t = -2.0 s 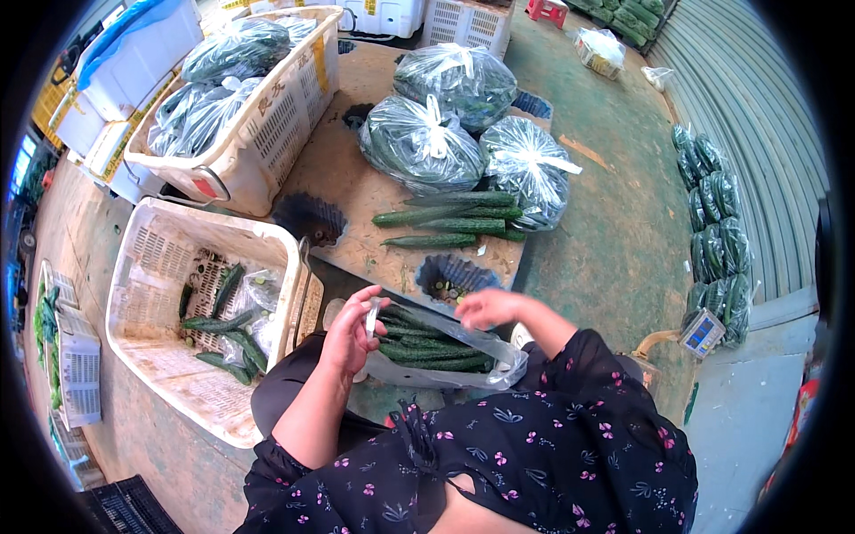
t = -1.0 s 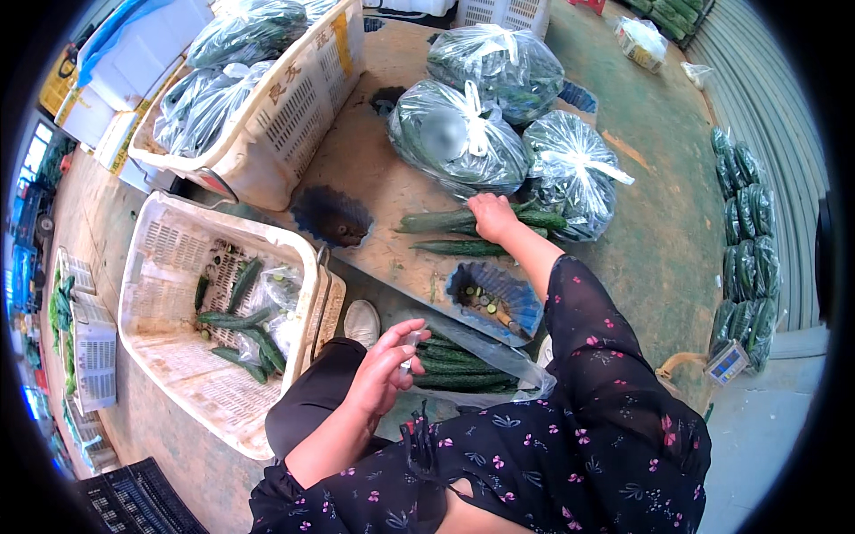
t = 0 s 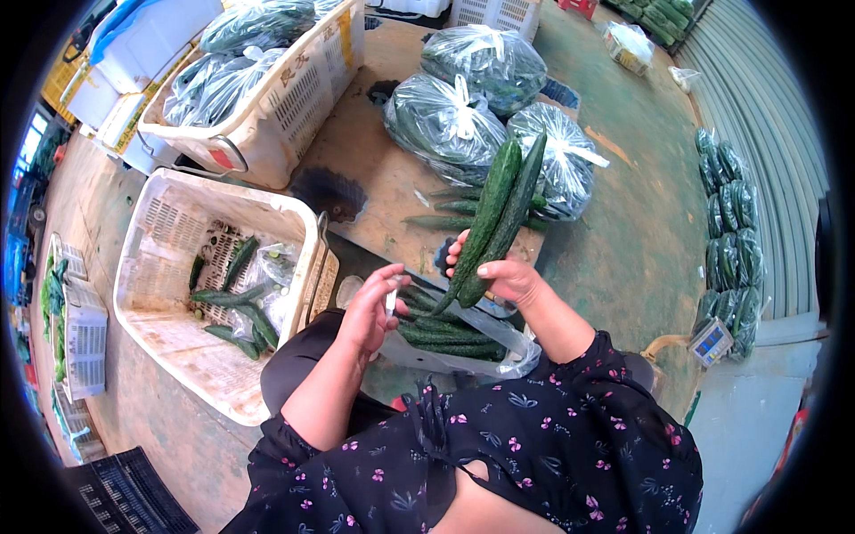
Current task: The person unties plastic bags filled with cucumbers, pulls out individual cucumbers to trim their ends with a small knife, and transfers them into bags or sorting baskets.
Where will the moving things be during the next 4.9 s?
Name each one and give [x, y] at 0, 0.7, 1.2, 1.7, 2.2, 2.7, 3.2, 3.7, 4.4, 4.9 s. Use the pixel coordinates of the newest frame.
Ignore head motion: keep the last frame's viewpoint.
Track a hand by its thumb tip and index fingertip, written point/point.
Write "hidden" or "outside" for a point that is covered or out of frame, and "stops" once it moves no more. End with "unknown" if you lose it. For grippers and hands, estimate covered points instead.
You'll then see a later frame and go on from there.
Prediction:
pair of whole green cucumbers: [498, 218] [446, 334] [446, 334] [446, 334] hidden hidden hidden hidden hidden hidden
thick cucumber with a cut end: [446, 223] [446, 223] [448, 223] [470, 234] [415, 314] [398, 292] [399, 291] [406, 305] [411, 309] [420, 312]
small wooden-handled knife: hidden hidden hidden hidden hidden hidden [495, 296] [465, 299] [478, 260] [461, 284]
left hand: [393, 282]/[402, 268] [382, 279]/[394, 265] [390, 290]/[401, 274] [394, 288]/[403, 273] [397, 274]/[418, 288] [415, 295]/[406, 283] [422, 293]/[413, 281] [424, 302]/[425, 283] [433, 314]/[437, 294] [437, 323]/[434, 304]
right hand: [482, 272]/[461, 239] [470, 326]/[462, 317] [459, 231]/[454, 223] [478, 246]/[475, 231] [436, 293]/[422, 282] [500, 300]/[500, 294] [518, 297]/[519, 291] [511, 287]/[493, 251] [470, 270]/[460, 271] [483, 295]/[478, 280]

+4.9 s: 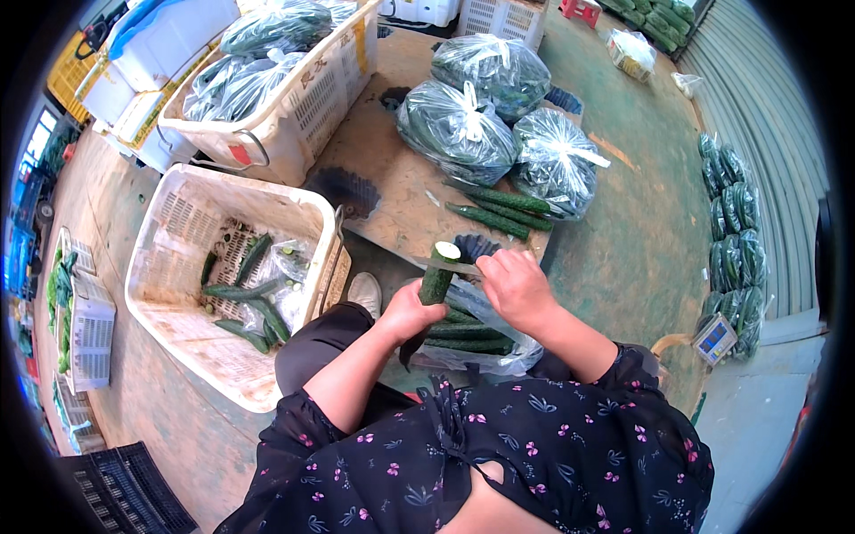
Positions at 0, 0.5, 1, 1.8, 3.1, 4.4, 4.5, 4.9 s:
thick cucumber with a cut end: [432, 296] [430, 299] [421, 297] [412, 298] [427, 294] [433, 308] stops
slimmer cucumber with a cut end: [490, 220] [490, 220] [490, 220] [483, 224] [442, 304] [458, 288] stops
small wooden-handled knife: [470, 270] [526, 266] [522, 230] [504, 233] [492, 237] [486, 261] stops
left hand: [447, 310]/[444, 293] [445, 311]/[439, 296] [445, 302]/[436, 292] [433, 301]/[427, 292] [442, 304]/[455, 276] [450, 322]/[451, 290] stops
right hand: [491, 281]/[486, 266] [527, 271]/[527, 263] [511, 235]/[517, 226] [491, 231]/[498, 224] [464, 268]/[470, 253] [507, 266]/[494, 248] [504, 265]/[494, 250] [507, 263]/[499, 253]

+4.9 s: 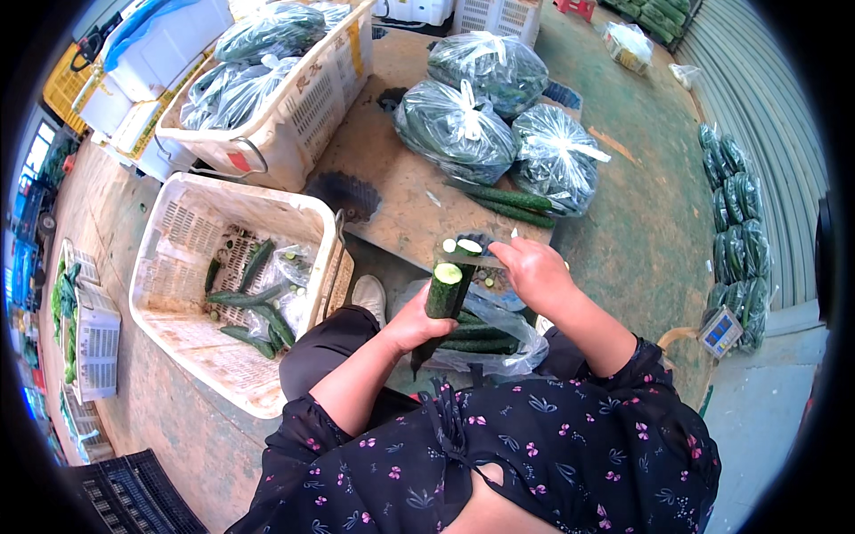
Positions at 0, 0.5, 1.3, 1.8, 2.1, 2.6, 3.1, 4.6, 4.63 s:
thick cucumber with a cut end: [437, 310] [434, 315] [399, 294] [475, 262] [477, 312] [444, 325] [462, 346] hidden hidden
slimmer cucumber with a cut end: [460, 291] [460, 281] [427, 239] [455, 246] [445, 298] [441, 302] [469, 323] hidden hidden
small wooden-handled knife: [489, 262] [516, 247] [517, 226] stops
long dark green cucumber: [514, 212] [514, 212] [514, 212] [514, 212] [514, 212] [514, 212] [514, 212] [488, 201] [489, 198]
left hand: [454, 325]/[456, 293] [453, 332]/[453, 289] [412, 282]/[421, 269] [405, 266]/[410, 254] [385, 260]/[407, 259] [398, 269]/[417, 264] [426, 291]/[444, 286] stops
right hand: [510, 263]/[502, 253] [517, 261]/[516, 254] [469, 259]/[471, 236] [464, 293]/[454, 266] [484, 336]/[469, 292] [449, 331]/[447, 308] [493, 368]/[485, 342] [504, 220]/[501, 204] [505, 216]/[502, 201]

